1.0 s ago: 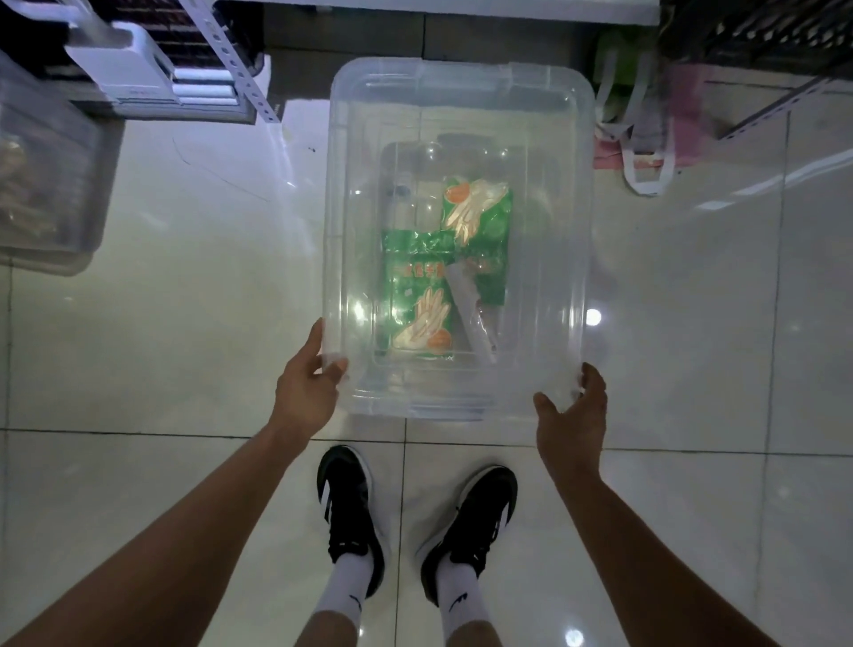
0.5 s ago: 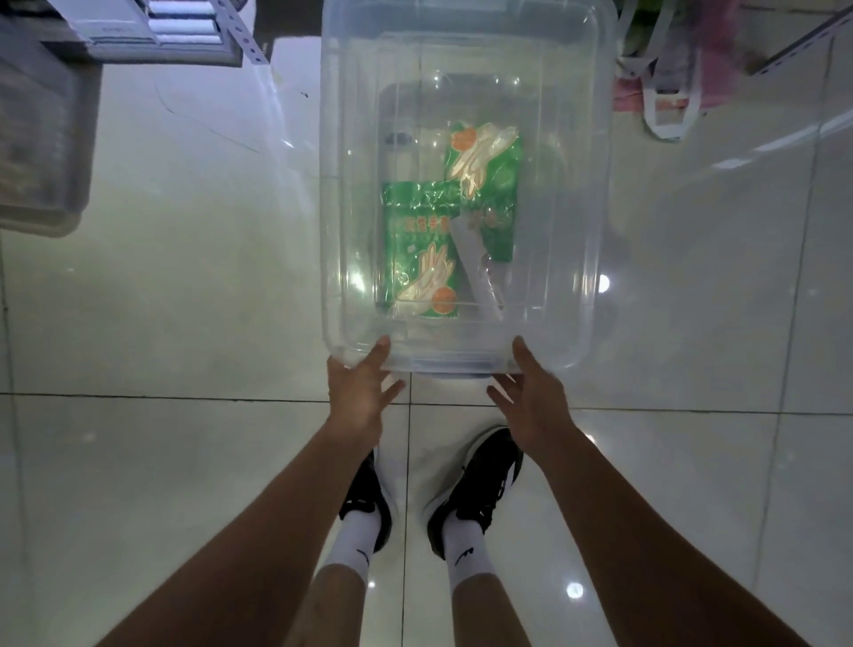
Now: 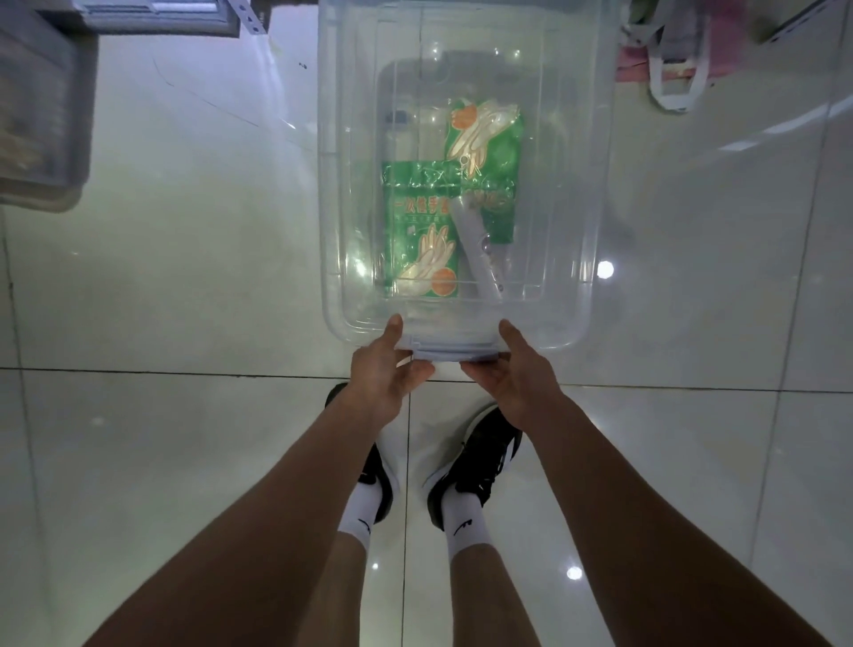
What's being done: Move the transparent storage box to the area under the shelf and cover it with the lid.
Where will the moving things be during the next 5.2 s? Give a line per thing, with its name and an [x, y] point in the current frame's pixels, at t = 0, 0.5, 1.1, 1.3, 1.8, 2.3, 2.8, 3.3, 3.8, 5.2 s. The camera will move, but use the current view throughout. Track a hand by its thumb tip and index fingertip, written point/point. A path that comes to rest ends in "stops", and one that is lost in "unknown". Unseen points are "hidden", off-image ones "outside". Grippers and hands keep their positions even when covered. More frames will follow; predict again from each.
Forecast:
transparent storage box with lid: [462, 169] [456, 187] [393, 198] [387, 207] [418, 228] [397, 238] [399, 238] [400, 235] [399, 233] [409, 89]
left hand: [403, 318]/[412, 335] [390, 342]/[395, 355] [363, 368]/[335, 353] [325, 365]/[296, 339] [312, 328]/[278, 269] [470, 359]/[488, 295] [460, 370]/[491, 298] [462, 369]/[491, 298] [371, 381]/[425, 320] [198, 308]/[200, 311]
right hand: [495, 325]/[486, 338] [520, 352]/[591, 329] [467, 328]/[512, 286] [488, 287]/[510, 226] [428, 390]/[461, 334] [559, 317]/[593, 304] [556, 287]/[569, 303] [561, 288]/[574, 293] [484, 400]/[483, 411] [710, 310]/[684, 349]

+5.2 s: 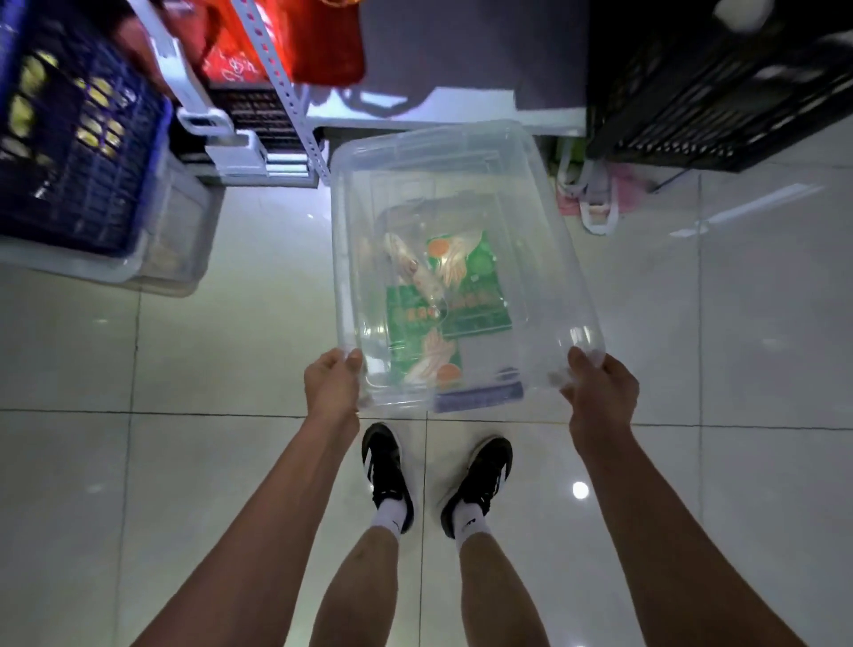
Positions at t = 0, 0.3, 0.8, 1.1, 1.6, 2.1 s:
transparent storage box with lid: [457, 271] [486, 199] [496, 73] [502, 13] outside outside
left hand: [360, 354]/[361, 355] [351, 294]/[356, 293] [356, 131]/[359, 134] [362, 72]/[341, 67] [389, 11]/outside [403, 3]/outside
right hand: [570, 352]/[571, 370] [621, 319]/[614, 333] [616, 182]/[611, 192] [605, 106]/[612, 101] [589, 37]/[613, 33] [567, 0]/outside

